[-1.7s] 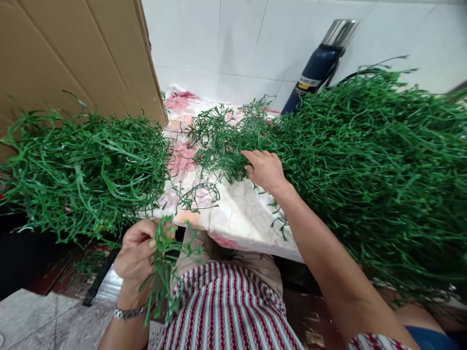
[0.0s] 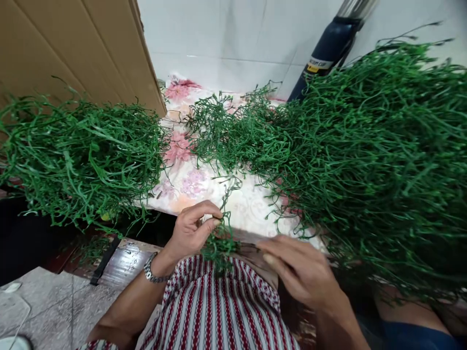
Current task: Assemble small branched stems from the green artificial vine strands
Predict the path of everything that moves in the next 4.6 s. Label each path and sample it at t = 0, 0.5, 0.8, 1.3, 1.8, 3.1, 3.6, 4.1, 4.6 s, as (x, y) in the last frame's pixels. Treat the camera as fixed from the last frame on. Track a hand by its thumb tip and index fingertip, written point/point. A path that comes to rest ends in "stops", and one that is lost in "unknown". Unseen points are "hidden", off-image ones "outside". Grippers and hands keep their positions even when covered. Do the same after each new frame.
branched green vine sprig: (221, 243) (219, 241) (232, 236) (231, 241) (230, 242) (227, 244) (234, 238) (234, 246) (235, 297)
left hand: (217, 218)/(221, 218) (220, 232)/(229, 221) (232, 224)/(237, 227) (226, 238)/(230, 242) (232, 235)/(236, 242) (230, 231)/(234, 238) (232, 231)/(235, 233) (230, 243)/(231, 250) (225, 290)/(210, 297)
right hand: (267, 251)/(254, 241) (250, 229)/(245, 225) (235, 237)/(236, 229) (240, 237)/(237, 234) (245, 269)/(239, 219) (263, 241)/(256, 244) (228, 243)/(230, 243) (233, 249)/(237, 254) (242, 297)/(257, 309)

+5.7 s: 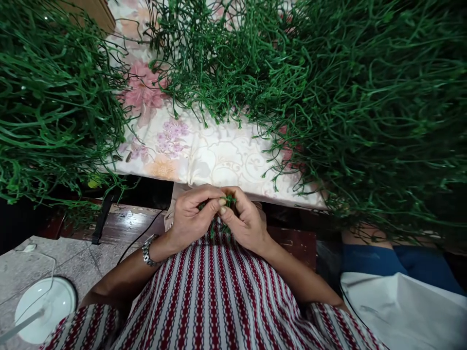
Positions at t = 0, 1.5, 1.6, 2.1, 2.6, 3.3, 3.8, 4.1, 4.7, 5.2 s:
branched green vine sprig: (224, 210) (226, 202) (224, 205) (231, 201) (235, 203) (235, 199) (230, 204) (228, 209) (228, 205) (229, 258)
left hand: (224, 200)/(230, 200) (234, 185)/(236, 186) (228, 183)/(238, 179) (227, 196)/(229, 197) (226, 200)/(228, 206) (227, 200)/(226, 205) (224, 201)/(225, 210) (222, 205)/(226, 210) (223, 204)/(226, 210) (208, 241)/(201, 255)
right hand: (219, 205)/(218, 193) (222, 202)/(219, 200) (226, 203)/(224, 203) (236, 198)/(235, 180) (234, 207)/(233, 205) (233, 198)/(235, 199) (234, 206)/(236, 204) (232, 210)/(237, 213) (227, 207)/(230, 209) (231, 257)/(247, 260)

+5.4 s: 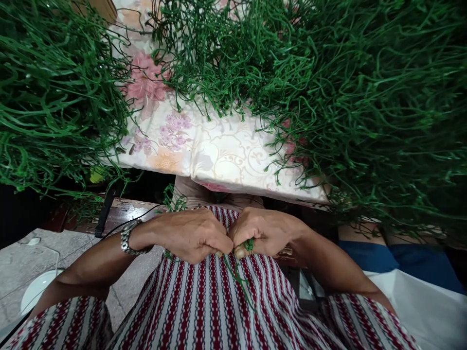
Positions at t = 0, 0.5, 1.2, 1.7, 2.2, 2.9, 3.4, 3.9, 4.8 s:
branched green vine sprig: (229, 259) (206, 208) (227, 188) (232, 196) (225, 229) (225, 199) (223, 194) (222, 198) (218, 196)
left hand: (205, 238)/(204, 250) (207, 212)/(197, 225) (234, 178)/(228, 182) (233, 198)/(227, 203) (221, 230)/(206, 234) (222, 192)/(221, 195) (221, 195)/(216, 198) (210, 194)/(220, 195) (220, 196)/(218, 200)
right hand: (235, 255)/(252, 257) (298, 224)/(293, 222) (229, 192)/(231, 191) (233, 200)/(239, 204) (225, 236)/(246, 235) (227, 206)/(241, 209) (222, 204)/(231, 209) (221, 199)/(227, 206) (221, 201)/(218, 194)

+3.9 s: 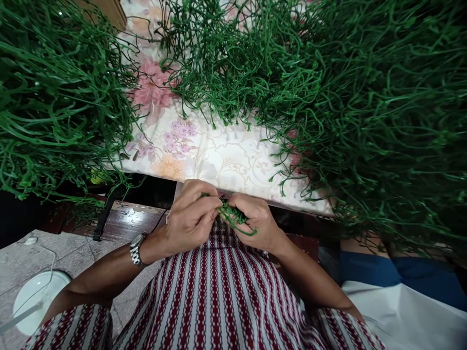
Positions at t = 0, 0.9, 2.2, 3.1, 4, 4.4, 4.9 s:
branched green vine sprig: (225, 211) (221, 208) (225, 249) (211, 204) (231, 215) (223, 260) (229, 229)
left hand: (214, 207)/(224, 208) (224, 209)/(221, 213) (225, 255)/(203, 245) (213, 205)/(202, 212) (229, 219)/(219, 226) (219, 260)/(201, 260) (241, 223)/(229, 223)
right hand: (225, 212)/(231, 220) (224, 213)/(221, 206) (231, 252)/(243, 259) (255, 211)/(255, 215) (226, 226)/(233, 227) (241, 263)/(250, 269) unknown

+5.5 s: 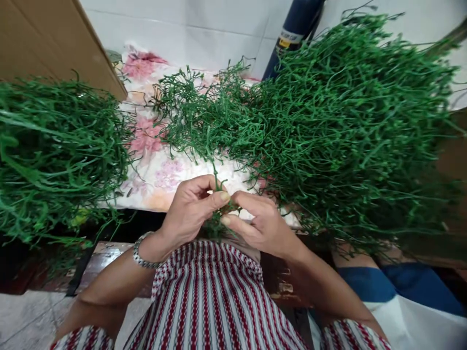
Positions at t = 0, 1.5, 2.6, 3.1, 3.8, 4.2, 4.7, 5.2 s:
branched green vine sprig: (217, 206) (196, 238) (205, 216) (197, 216) (199, 216) (197, 216) (200, 218) (200, 217)
left hand: (236, 191)/(222, 196) (202, 182)/(197, 188) (207, 214)/(203, 215) (191, 197)/(188, 199) (198, 217)/(199, 214) (194, 215)/(190, 220) (197, 221)/(195, 224) (198, 220)/(199, 223)
right hand: (222, 219)/(230, 218) (230, 210)/(226, 220) (203, 213)/(211, 216) (206, 212)/(207, 212) (201, 216)/(198, 213) (202, 216)/(202, 216) (203, 222)/(204, 223) (199, 221)/(203, 222)

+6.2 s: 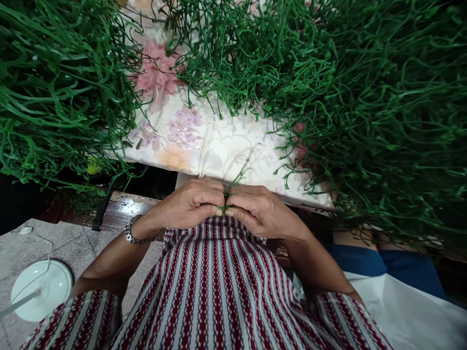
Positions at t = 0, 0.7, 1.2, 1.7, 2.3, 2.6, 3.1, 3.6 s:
branched green vine sprig: (225, 201) (210, 197) (225, 187) (231, 206) (249, 200) (262, 177) (238, 169) (233, 174)
left hand: (228, 208)/(212, 218) (209, 188)/(211, 189) (224, 194)/(228, 190) (221, 203)/(231, 202) (224, 202)/(252, 198) (252, 239)/(263, 210) (230, 172)/(232, 165) (231, 172)/(231, 169)
right hand: (226, 211)/(234, 217) (246, 203)/(238, 209) (250, 180)/(245, 186) (342, 160)/(334, 163) (256, 178)/(253, 179) (272, 184)/(262, 181) (248, 174)/(236, 173) (236, 182)/(231, 182)

